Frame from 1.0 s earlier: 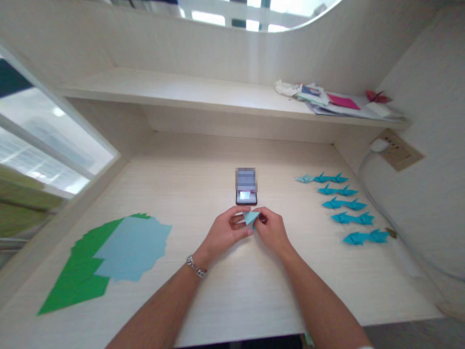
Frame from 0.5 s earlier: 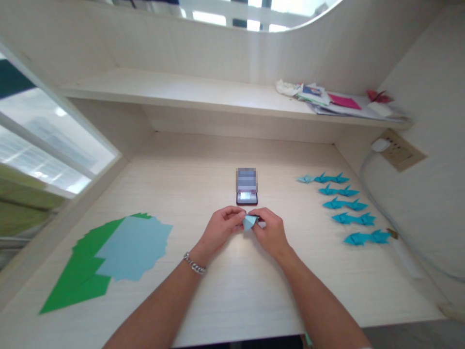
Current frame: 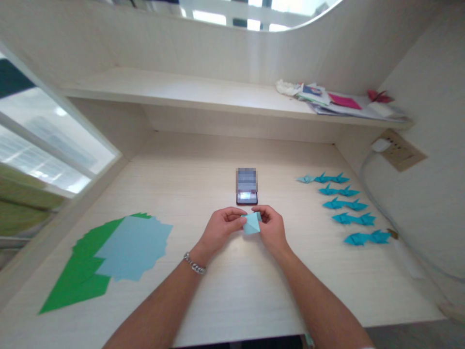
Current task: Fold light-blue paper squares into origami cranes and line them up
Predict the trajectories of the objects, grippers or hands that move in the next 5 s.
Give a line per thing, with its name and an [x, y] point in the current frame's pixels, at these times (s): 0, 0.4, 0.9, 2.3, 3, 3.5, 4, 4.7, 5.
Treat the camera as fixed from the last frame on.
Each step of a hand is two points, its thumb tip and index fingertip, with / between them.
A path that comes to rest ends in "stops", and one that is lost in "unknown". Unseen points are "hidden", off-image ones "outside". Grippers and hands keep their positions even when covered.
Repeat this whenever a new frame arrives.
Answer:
left hand: [247, 222]/[246, 215] [246, 221]/[245, 214] [246, 222]/[244, 216] [243, 218]/[240, 211] [245, 220]/[242, 212] [239, 214]/[237, 207] [241, 215]/[238, 209] stops

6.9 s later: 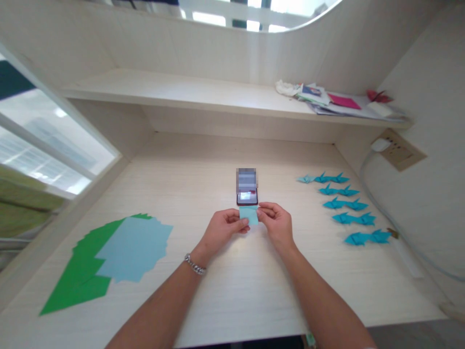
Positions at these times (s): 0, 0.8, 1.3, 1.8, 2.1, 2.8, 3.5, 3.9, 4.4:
folded light-blue paper: [249, 215] [249, 217] [250, 218] [249, 221] [249, 222] [248, 224] [250, 227] [250, 227] [245, 217]
left hand: [250, 222]/[250, 219] [247, 219]/[247, 214] [248, 220]/[249, 209] [247, 218]/[249, 210] [248, 219]/[250, 211] [248, 218]/[249, 212] [249, 219]/[250, 214] [250, 221]/[248, 213] [248, 219]/[244, 209]
right hand: [257, 212]/[259, 205] [253, 214]/[254, 208] [254, 214]/[254, 205] [253, 215]/[251, 208] [252, 215]/[251, 208] [251, 216]/[250, 209] [252, 215]/[251, 211] [252, 216]/[254, 209] [248, 220]/[252, 208]

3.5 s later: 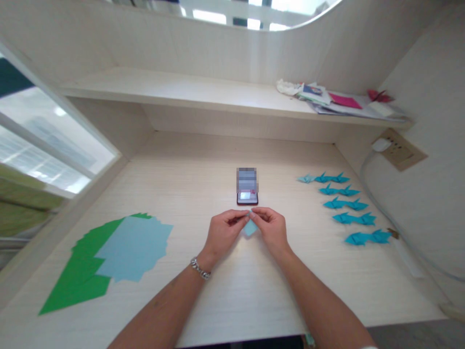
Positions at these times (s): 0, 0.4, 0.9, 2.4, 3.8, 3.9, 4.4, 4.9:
folded light-blue paper: [250, 227] [250, 227] [245, 217] [241, 213] [251, 219] stops
left hand: [249, 219]/[251, 214] [250, 220]/[248, 213] [248, 219]/[244, 209] [242, 212]/[233, 202] [252, 221]/[248, 212] [251, 219]/[247, 212] [243, 210]/[243, 206] [255, 224]/[247, 228]
right hand: [252, 215]/[251, 211] [252, 216]/[254, 208] [249, 220]/[252, 207] [242, 220]/[245, 228] [254, 210]/[253, 214] [254, 210]/[253, 214] [257, 209]/[254, 213] [251, 215]/[251, 218]

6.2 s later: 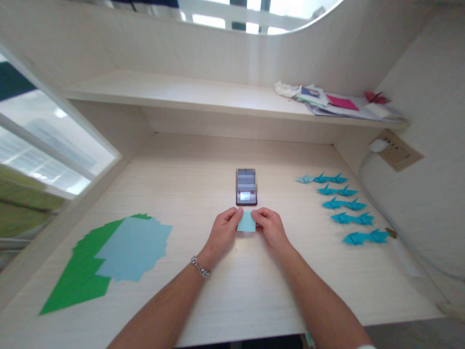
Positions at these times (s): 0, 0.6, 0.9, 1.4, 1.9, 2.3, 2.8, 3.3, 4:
folded light-blue paper: [246, 221] [248, 218] [249, 219] [247, 216] [247, 214] [248, 220] [250, 222] [249, 224] [243, 232]
left hand: [244, 211]/[242, 225] [247, 216]/[246, 214] [250, 220]/[246, 221] [249, 220]/[244, 220] [250, 220]/[246, 221] [249, 220]/[246, 216] [250, 214]/[249, 214] [250, 219]/[248, 217] [242, 225]/[242, 221]
right hand: [252, 213]/[253, 218] [254, 212]/[254, 212] [256, 210]/[255, 211] [250, 212]/[251, 211] [248, 219]/[249, 216] [252, 218]/[253, 216] [253, 217]/[255, 218] [252, 222]/[253, 218] [248, 231]/[247, 222]

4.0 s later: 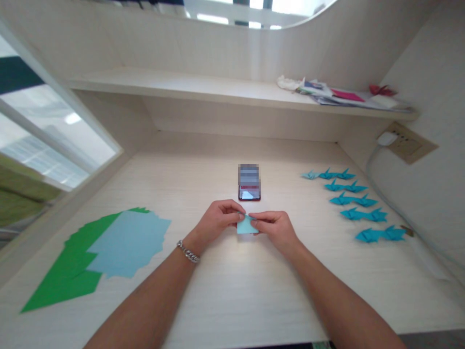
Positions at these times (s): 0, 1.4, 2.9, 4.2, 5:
folded light-blue paper: [246, 225] [253, 236] [252, 231] [250, 221] [249, 223]
left hand: [245, 217]/[245, 213] [250, 228]/[250, 224] [249, 219]/[253, 217] [253, 210]/[250, 204] [252, 210]/[249, 203]
right hand: [251, 223]/[250, 215] [258, 233]/[257, 226] [255, 225]/[254, 223] [254, 216]/[252, 215] [252, 220]/[253, 216]

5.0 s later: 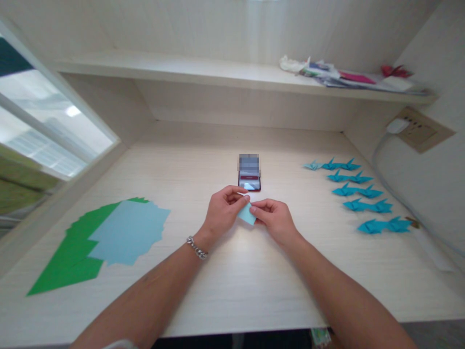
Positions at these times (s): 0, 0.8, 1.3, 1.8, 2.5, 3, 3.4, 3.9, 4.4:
folded light-blue paper: [247, 213] [245, 214] [246, 215] [247, 216] [244, 212] [249, 217] [245, 208] [250, 222] [256, 198]
left hand: [250, 200]/[248, 193] [249, 202]/[244, 194] [250, 203]/[246, 194] [251, 205]/[246, 197] [248, 201]/[239, 192] [253, 204]/[244, 195] [246, 196]/[237, 189] [245, 216]/[248, 220] [238, 196]/[241, 196]
right hand: [250, 210]/[251, 207] [248, 210]/[249, 207] [248, 210]/[250, 210] [250, 210]/[250, 214] [251, 212]/[252, 218] [256, 213]/[255, 217] [256, 205]/[255, 210] [256, 212]/[258, 218] [266, 197]/[265, 202]

